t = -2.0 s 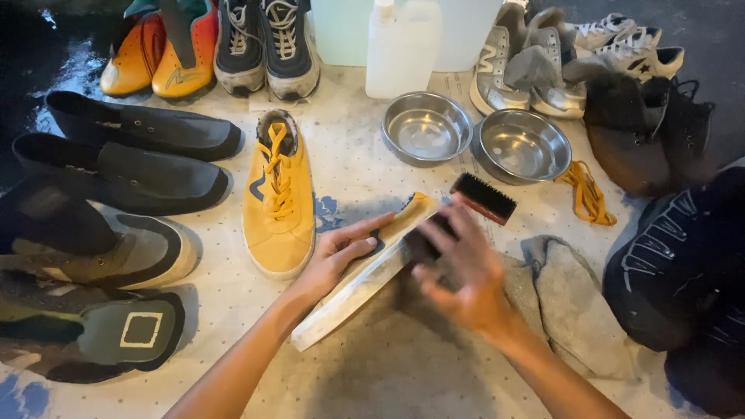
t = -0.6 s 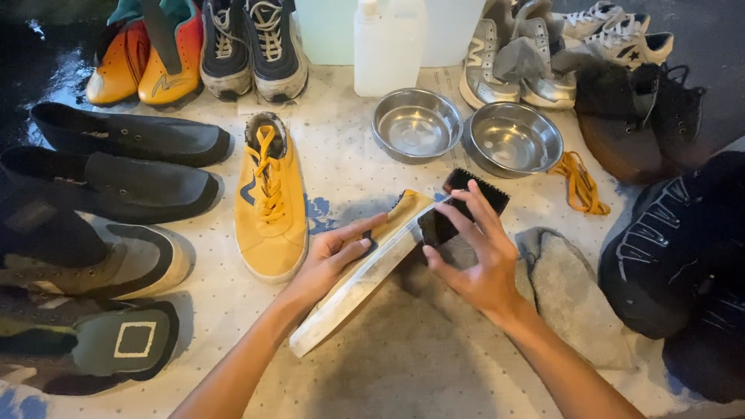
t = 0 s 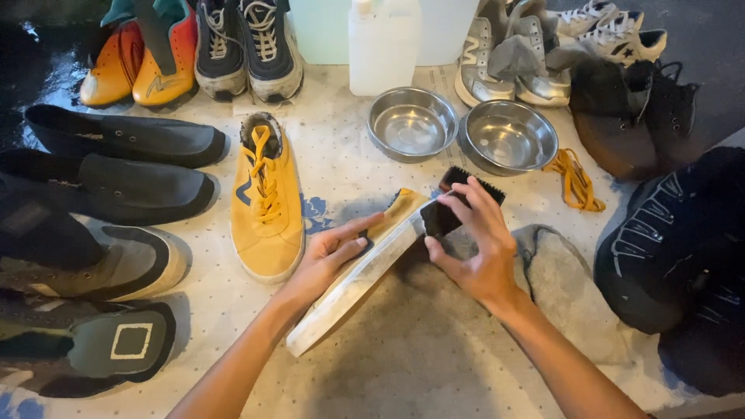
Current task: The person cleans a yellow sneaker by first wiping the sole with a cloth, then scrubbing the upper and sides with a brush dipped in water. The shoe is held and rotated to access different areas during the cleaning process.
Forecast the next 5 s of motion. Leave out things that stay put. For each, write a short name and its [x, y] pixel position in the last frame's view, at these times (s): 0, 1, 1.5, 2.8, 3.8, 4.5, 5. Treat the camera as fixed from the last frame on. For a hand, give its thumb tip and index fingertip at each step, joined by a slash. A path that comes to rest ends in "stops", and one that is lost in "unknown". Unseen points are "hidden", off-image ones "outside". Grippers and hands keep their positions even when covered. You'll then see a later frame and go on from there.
black scrubbing brush: [443, 215] [421, 228] [436, 212] [414, 239] [433, 223] [421, 240] [439, 217]
left hand: [363, 242]/[380, 214] [375, 253]/[379, 210] [374, 252]/[378, 210] [378, 256]/[380, 211] [380, 258]/[380, 208] [377, 257]/[379, 210] [373, 252]/[375, 207]
right hand: [425, 236]/[440, 199] [411, 259]/[407, 215] [428, 237]/[427, 198] [407, 270]/[399, 228] [421, 249]/[422, 211] [403, 270]/[405, 228] [423, 238]/[434, 201]

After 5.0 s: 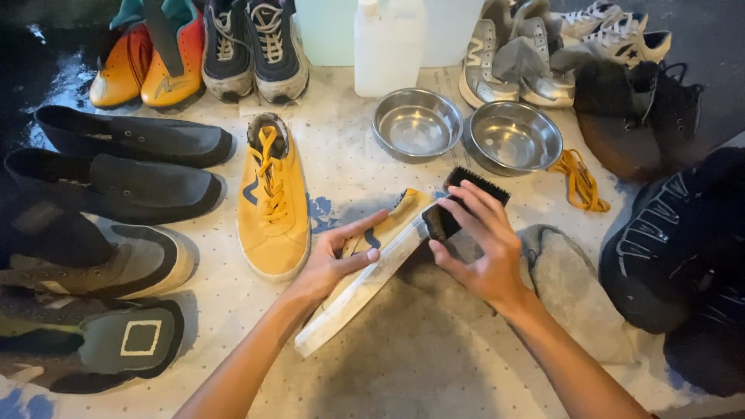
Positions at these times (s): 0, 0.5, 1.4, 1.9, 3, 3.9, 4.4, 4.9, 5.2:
black scrubbing brush: [445, 218] [436, 232] [428, 236] [449, 213] [457, 206] [455, 199] [455, 203] [435, 230] [431, 234]
right hand: [429, 239]/[440, 202] [416, 254]/[426, 217] [412, 268]/[415, 225] [438, 236]/[441, 199] [443, 226]/[447, 192] [448, 215]/[443, 192] [449, 219]/[442, 196] [420, 257]/[418, 219] [418, 266]/[415, 224]

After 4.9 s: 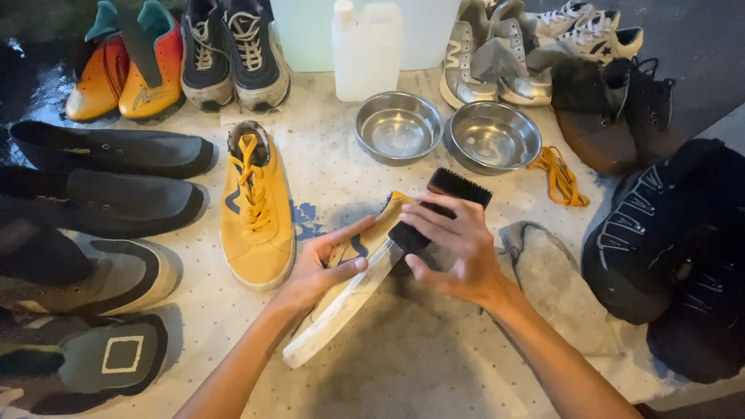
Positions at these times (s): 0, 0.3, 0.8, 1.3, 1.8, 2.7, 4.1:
black scrubbing brush: [417, 230] [413, 234] [426, 214] [413, 237] [426, 216] [409, 236] [414, 237]
left hand: [369, 260]/[369, 214] [369, 257]/[368, 213] [365, 257]/[367, 213] [356, 247]/[365, 211] stops
right hand: [402, 258]/[399, 220] [401, 267]/[397, 225] [416, 239]/[418, 201] [396, 261]/[394, 222] [412, 234]/[414, 201] [393, 257]/[389, 220] [394, 263]/[394, 225]

